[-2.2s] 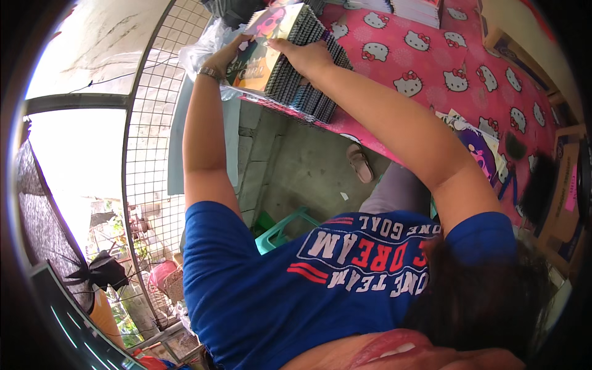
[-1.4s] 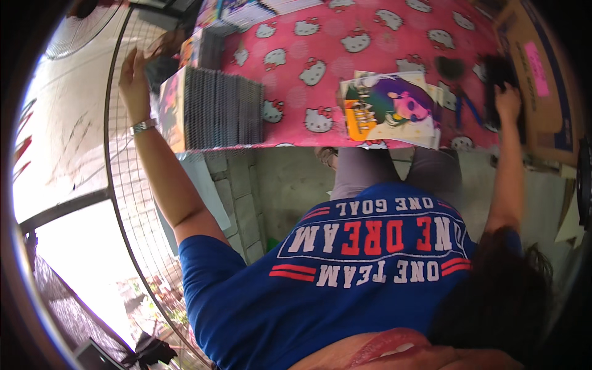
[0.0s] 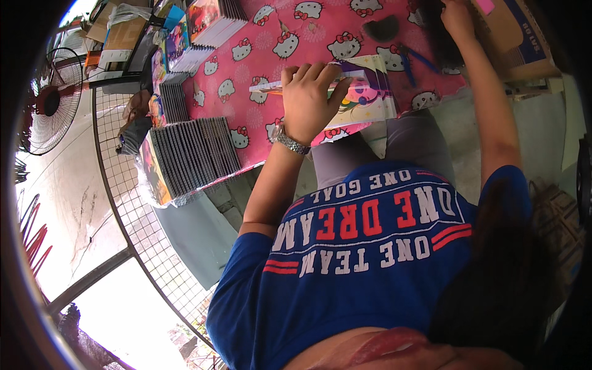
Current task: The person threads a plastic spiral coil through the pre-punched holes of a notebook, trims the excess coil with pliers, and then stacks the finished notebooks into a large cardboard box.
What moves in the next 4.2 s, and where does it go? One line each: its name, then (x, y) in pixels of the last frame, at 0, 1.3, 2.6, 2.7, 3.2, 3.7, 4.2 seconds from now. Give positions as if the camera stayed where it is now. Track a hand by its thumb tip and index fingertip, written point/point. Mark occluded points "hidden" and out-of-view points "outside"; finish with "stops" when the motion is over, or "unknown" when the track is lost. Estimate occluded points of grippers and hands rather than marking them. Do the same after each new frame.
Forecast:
notebook with purple-haired girl cover: (314, 86) (315, 85) (325, 94) stops
dark green rubber pad: (382, 29) (382, 29) (364, 72) (372, 72) (350, 74) (330, 72) (305, 66)
black spiral coil: hidden (394, 82) (388, 103) (387, 105) (373, 98) (353, 92) (337, 88)
left hand: (345, 81)/(336, 73) (358, 86)/(357, 72) (353, 105)/(331, 84) (352, 105)/(331, 83) (342, 98)/(318, 80) (324, 96)/(302, 81) (297, 93)/(280, 82)
right hand: (447, 7)/outside (375, 83)/(366, 63) (387, 87)/(352, 73) (396, 81)/(352, 69) (361, 90)/(335, 76) (346, 88)/(318, 73) (319, 63)/(287, 69)

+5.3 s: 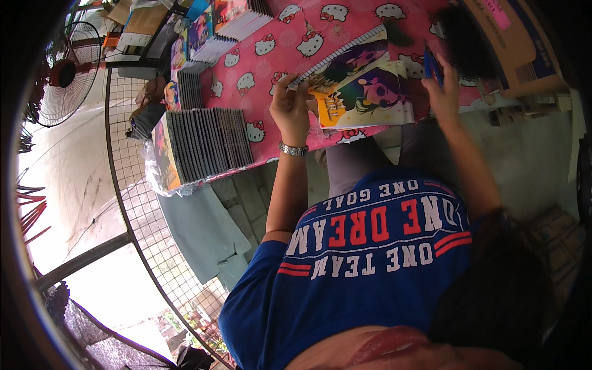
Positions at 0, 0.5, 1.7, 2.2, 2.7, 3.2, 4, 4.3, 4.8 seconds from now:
notebook with purple-haired girl cover: (347, 63) (345, 58) (276, 118) stops
notebook with purple-haired girl cover: (366, 97) (366, 97) (373, 90) (368, 75) (361, 85) (356, 72) (350, 76) (352, 79) (363, 85)
blue-handled pliers: (431, 67) (327, 106) (424, 82) stops
dark green rubber pad: (398, 32) (398, 32) (398, 32) (398, 32) (398, 32) (398, 32) (398, 32) (388, 36) (409, 79)
black spiral coil: (340, 51) (330, 49) (300, 112) stops
black spiral coil: hidden hidden hidden hidden hidden (412, 71) (416, 88) (413, 107) (417, 108)
left hand: (301, 82)/(295, 75) (298, 91)/(296, 79) (361, 71)/(360, 63) (343, 56)/(343, 49) (368, 85)/(364, 73) (376, 77)/(376, 68) (376, 85)/(384, 75) (376, 94)/(376, 82) (379, 101)/(364, 84)
right hand: (423, 79)/(437, 54) (336, 127)/(326, 86) (447, 36)/(449, 32) (455, 23)/(454, 16) (408, 103)/(403, 71) (415, 74)/(406, 61) (403, 79)/(390, 63) (379, 41)/(391, 21) (406, 92)/(394, 87)

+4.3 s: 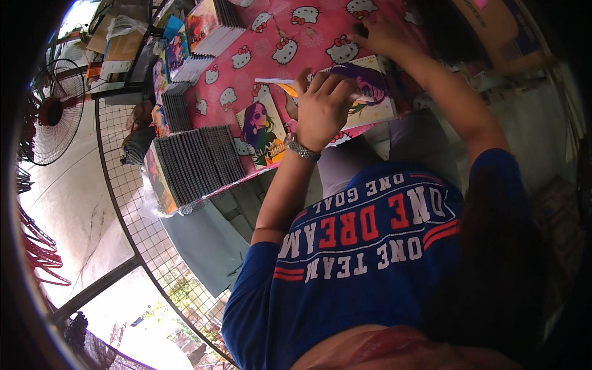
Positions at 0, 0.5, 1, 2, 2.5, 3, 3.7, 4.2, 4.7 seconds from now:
notebook with purple-haired girl cover: (319, 89) (332, 92) (330, 90) (335, 94) (346, 91) (350, 94) (333, 64) (333, 62) (328, 61)
blue-handled pliers: (403, 74) (403, 74) (403, 74) (403, 74) (403, 74) (403, 74) (403, 74) (311, 111) (317, 123)
dark green rubber pad: (363, 31) (384, 76) (387, 74) (347, 69) (339, 62) (335, 65) (358, 45) (372, 34) (372, 34)
black spiral coil: (393, 104) (396, 104) (392, 102) (379, 97) (373, 85) (368, 87) (323, 51) (322, 53) (316, 53)
left hand: (354, 95)/(352, 83) (358, 101)/(340, 86) (356, 99)/(337, 78) (344, 96)/(325, 76) (310, 89)/(300, 75) (315, 87)/(305, 76) (294, 81)/(285, 76) (294, 87)/(288, 84) (288, 97)/(285, 89)
right hand: (354, 36)/(364, 14) (381, 90)/(371, 86) (394, 69)/(362, 75) (349, 75)/(337, 71) (330, 69)/(320, 70) (326, 66)/(314, 73) (410, 87)/(414, 66) (327, 122)/(315, 90) (313, 122)/(309, 113)

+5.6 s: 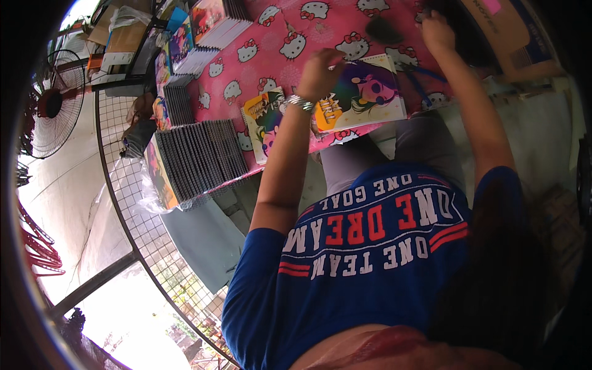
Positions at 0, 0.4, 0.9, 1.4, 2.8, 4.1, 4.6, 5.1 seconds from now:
notebook with purple-haired girl cover: (359, 94) (346, 86) (334, 90) (331, 86) (343, 92) (342, 93) (344, 93) (349, 95)
dark green rubber pad: (384, 31) (384, 31) (384, 31) (384, 31) (401, 74) (381, 78) (351, 73) (336, 64)
black spiral coil: hidden hidden (390, 61) (396, 73) (406, 113) (392, 103) (380, 96) (373, 93)
left hand: (342, 65)/(341, 55) (335, 65)/(336, 53) (346, 84)/(343, 75) (354, 79)/(353, 67) (367, 102)/(353, 84) (356, 99)/(337, 78) (340, 95)/(326, 77) (316, 91)/(307, 79)
right hand: (422, 20)/(424, 16) (419, 20)/(410, 8) (394, 76)/(380, 66) (394, 83)/(381, 72) (423, 63)/(391, 61) (409, 81)/(370, 71) (372, 79)/(348, 67) (353, 72)/(333, 66)

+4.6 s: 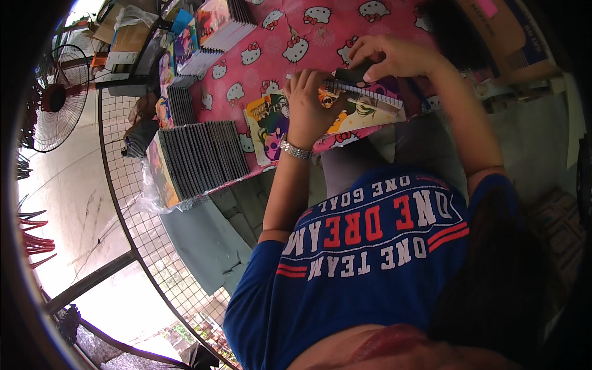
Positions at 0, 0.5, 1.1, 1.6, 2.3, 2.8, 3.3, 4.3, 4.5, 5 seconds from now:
notebook with purple-haired girl cover: (347, 93) (352, 95) (360, 97) (348, 70) (342, 61) (304, 76) (272, 127) stops
notebook with purple-haired girl cover: (363, 110) (363, 110) (363, 110) (363, 110) (363, 110) (363, 110) (363, 110) (342, 86) (344, 86) (346, 80)
blue-handled pliers: (416, 91) (416, 91) (416, 91) (416, 91) (321, 112) (359, 95) (421, 84) stops
dark green rubber pad: (353, 74) (339, 65) (332, 73) (383, 34) stops
black spiral coil: (381, 97) (374, 94) (373, 94) (343, 59) (331, 55) (266, 70) (292, 120) stops
left hand: (342, 96)/(329, 78) (320, 92)/(311, 79) (326, 90)/(314, 77) (304, 86)/(298, 78) (301, 91)/(299, 83) (266, 115)/(265, 109) (259, 139)/(249, 135) (331, 82)/(338, 73) (338, 80)/(345, 67) (366, 80)/(364, 68)
right hand: (374, 80)/(351, 68) (356, 73)/(336, 67) (351, 73)/(334, 71) (394, 48)/(393, 25) (341, 129)/(325, 90) (364, 112)/(357, 80) (431, 48)/(438, 35) (438, 17)/(439, 13) (427, 17)/(418, 8) (398, 73)/(387, 61)

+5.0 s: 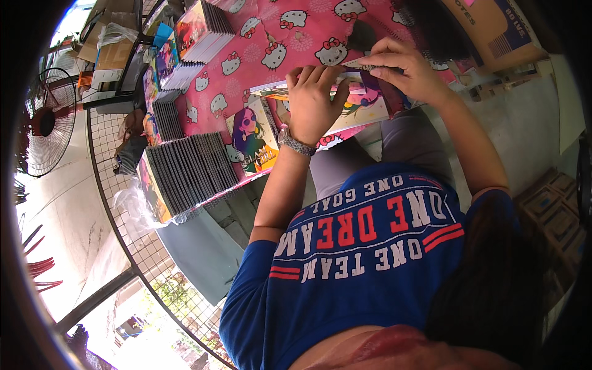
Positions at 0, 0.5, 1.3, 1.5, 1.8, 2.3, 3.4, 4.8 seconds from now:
notebook with purple-haired girl cover: (314, 88) (310, 92) (308, 91) (308, 92) (316, 91) (317, 90) (339, 96) (315, 82)
blue-handled pliers: (400, 80) (400, 80) (400, 80) (400, 80) hidden hidden hidden (412, 79)
dark green rubber pad: (362, 36) (362, 36) (360, 40) (352, 37) (378, 66) (372, 75) (351, 73) (339, 38)
black spiral coil: (372, 67) (386, 78) (402, 105) (386, 99) (392, 101) (398, 103) (380, 102) (322, 63)
left hand: (343, 82)/(341, 70) (351, 81)/(353, 67) (346, 91)/(334, 77) (345, 96)/(331, 83) (351, 98)/(338, 84) (352, 99)/(333, 80) (338, 97)/(323, 81) (291, 93)/(284, 89)
right hand: (375, 71)/(363, 61) (375, 75)/(360, 55) (364, 47)/(357, 35) (359, 53)/(347, 42) (383, 79)/(359, 77) (382, 84)/(358, 78) (360, 83)/(336, 74) (407, 89)/(412, 66)

